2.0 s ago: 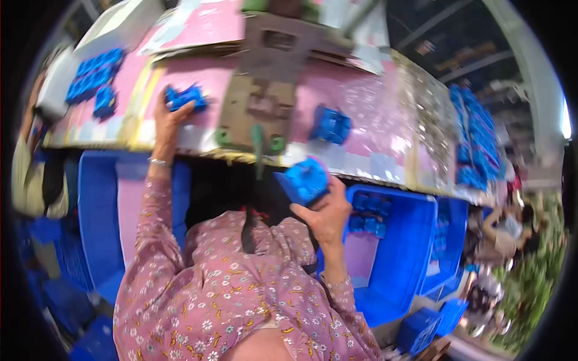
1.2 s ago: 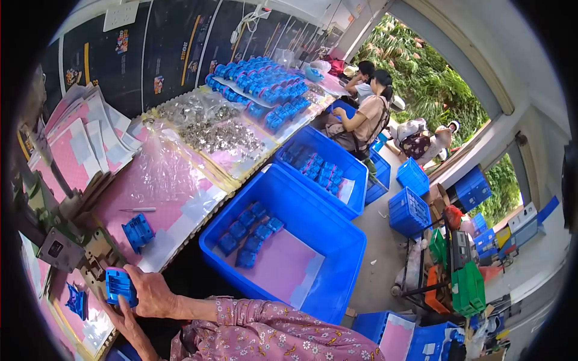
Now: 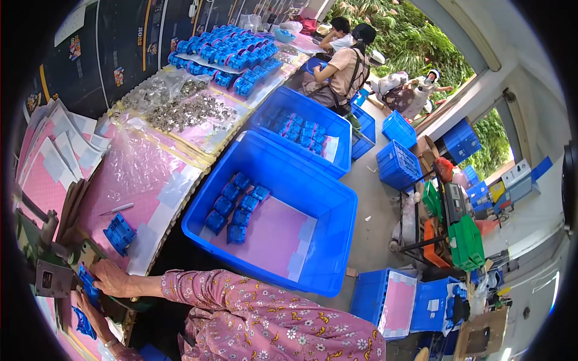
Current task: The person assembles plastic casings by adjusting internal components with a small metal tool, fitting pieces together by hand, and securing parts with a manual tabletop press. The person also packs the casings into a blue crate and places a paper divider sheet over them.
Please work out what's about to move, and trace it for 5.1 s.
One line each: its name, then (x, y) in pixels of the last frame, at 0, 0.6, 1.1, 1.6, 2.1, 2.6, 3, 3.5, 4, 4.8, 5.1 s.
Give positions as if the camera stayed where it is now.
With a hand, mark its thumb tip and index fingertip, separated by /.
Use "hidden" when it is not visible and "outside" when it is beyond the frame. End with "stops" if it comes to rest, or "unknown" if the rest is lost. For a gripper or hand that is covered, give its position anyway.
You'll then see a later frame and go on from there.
press lever with brass-colored knob: hidden hidden hidden (127, 312) (134, 313) (71, 296) hidden hidden hidden hidden hidden
left hand: (82, 294)/(76, 286) (85, 298)/(71, 291) (93, 314)/(86, 309) (113, 310)/(99, 300) (133, 285)/(128, 282) (97, 334)/(87, 331) (87, 323)/(85, 333) (85, 319)/(89, 331) (75, 318)/(66, 318) (80, 285)/(78, 282) (77, 285)/(77, 282)
right hand: (98, 283)/(98, 277) (68, 195)/(74, 201) unknown

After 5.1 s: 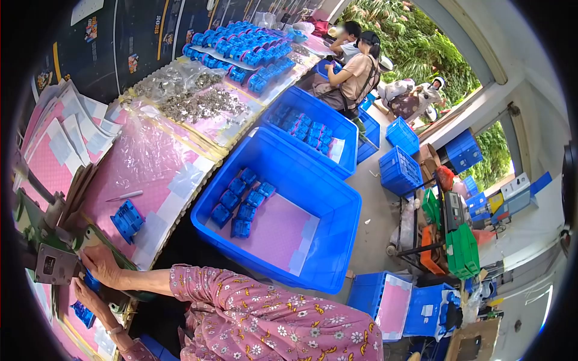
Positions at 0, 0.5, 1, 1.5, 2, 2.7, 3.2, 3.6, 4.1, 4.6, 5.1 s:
blue plastic casing body: (90, 280) (106, 314) (108, 318) (112, 318) (105, 328) (116, 327) (126, 325) (126, 315) (130, 314) (132, 309) (134, 307)
left hand: (77, 277)/(77, 273) (91, 313)/(92, 304) (87, 325)/(88, 330) (81, 316)/(86, 317) (93, 331)/(94, 322) (105, 336)/(100, 316) (115, 334)/(108, 318) (115, 323)/(95, 316) (130, 322)/(102, 312) (119, 314)/(106, 300) (110, 316)/(121, 300)
right hand: (83, 254)/(92, 261) (100, 303)/(104, 294) (106, 305)/(112, 300) (110, 305)/(116, 301) (104, 316)/(114, 311) (115, 318)/(127, 313) (129, 316)/(139, 308) (132, 306)/(143, 299) (137, 306)/(149, 300) (139, 299)/(152, 295) (139, 296)/(150, 291)

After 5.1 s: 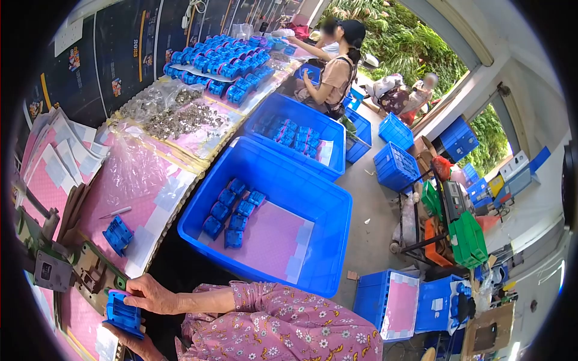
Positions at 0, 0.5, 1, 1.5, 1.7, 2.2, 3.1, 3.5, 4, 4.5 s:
blue plastic casing body: (124, 313) (116, 316) outside hidden hidden hidden hidden hidden hidden hidden
blue plastic casing body: (117, 236) (117, 236) (117, 236) (117, 236) (117, 236) (117, 236) (117, 236) (120, 241) (124, 314) (119, 310)
left hand: (103, 322)/(115, 309) (110, 319)/(105, 309) (98, 358)/(99, 357) unknown
right hand: (126, 301)/(137, 297) (122, 310)/(127, 301) (141, 305)/(134, 297) (140, 315)/(135, 310) (141, 316)/(137, 312) (141, 318)/(136, 316) (126, 260)/(118, 242) (129, 248)/(110, 236) (137, 316)/(100, 305) (119, 308)/(114, 288)

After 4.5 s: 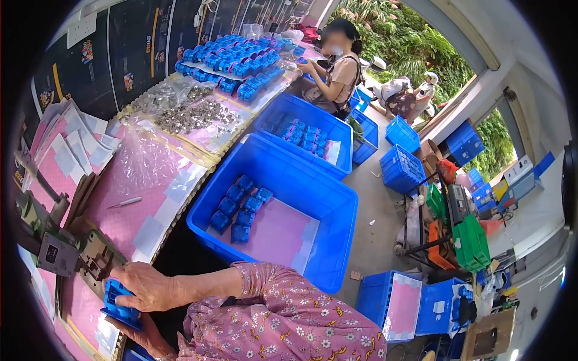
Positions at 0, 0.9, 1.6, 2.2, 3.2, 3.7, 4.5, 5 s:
blue plastic casing body: (122, 303) (113, 277) (93, 266) stops
press lever with brass-colored knob: hidden hidden hidden hidden (126, 260) (114, 259) (35, 166) hidden
left hand: (103, 315)/(108, 295) (75, 324)/(82, 330) (80, 271)/(78, 265) (86, 288)/(82, 288) (110, 213)/(110, 214) (73, 299)/(67, 304) (82, 273)/(90, 277) (79, 269)/(86, 271)
right hand: (122, 300)/(118, 279) (110, 265)/(115, 266) (87, 252)/(95, 255) (76, 186)/(74, 189) (114, 276)/(121, 276) (73, 263)/(52, 201) (97, 256)/(98, 251) (87, 243)/(97, 252)

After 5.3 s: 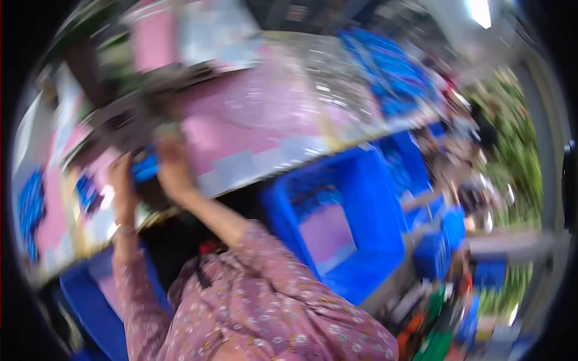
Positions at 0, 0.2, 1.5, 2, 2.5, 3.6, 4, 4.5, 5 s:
blue plastic casing body: (144, 165) (136, 173) (52, 223) hidden (36, 256) stops
blue plastic casing cover: (87, 192) (87, 192) (61, 212) hidden hidden hidden hidden hidden hidden
blue plastic casing body: hidden hidden hidden hidden hidden (293, 200) (289, 202) (278, 208) (281, 210)
assembled blue plastic casing: (288, 187) (288, 187) (288, 187) (288, 187) (288, 187) (288, 187) (284, 186) (274, 192) (275, 193)
left hand: (132, 160)/(136, 148) (114, 171)/(122, 183) (65, 224)/(48, 216) unknown
right hand: (162, 151)/(161, 145) (172, 156)/(172, 163) (169, 166)/(174, 173) (179, 164)/(178, 163) (306, 182)/(306, 183) (282, 204)/(304, 195) (278, 201)/(296, 190) (270, 202)/(285, 195) (274, 199)/(280, 198)

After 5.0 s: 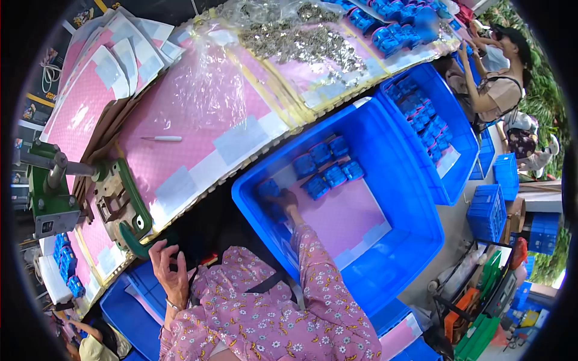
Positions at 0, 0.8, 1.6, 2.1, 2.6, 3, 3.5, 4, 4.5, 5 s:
blue plastic casing body: (275, 209) (291, 229) (197, 166) (157, 256) (126, 249) (133, 218) (116, 207) (115, 201) (116, 202) (118, 198)
assembled blue plastic casing: (269, 190) (275, 187) (148, 152) stops
left hand: (179, 255)/(175, 249) (176, 258)/(174, 255) (148, 275)/(142, 272) (120, 259)/(136, 245) (100, 272)/(103, 250) (90, 247)/(97, 239) (97, 217)/(99, 207) (110, 212)/(102, 200) (105, 209)/(104, 199) (111, 233)/(110, 226)
right hand: (265, 199)/(278, 193) (273, 199)/(283, 192) (164, 172)/(166, 147) (107, 263)/(110, 227) (109, 260)/(109, 240) (115, 223)/(115, 212) (101, 201)/(103, 193) (100, 201)/(106, 196) (105, 206)/(115, 199) (62, 71)/(58, 61)

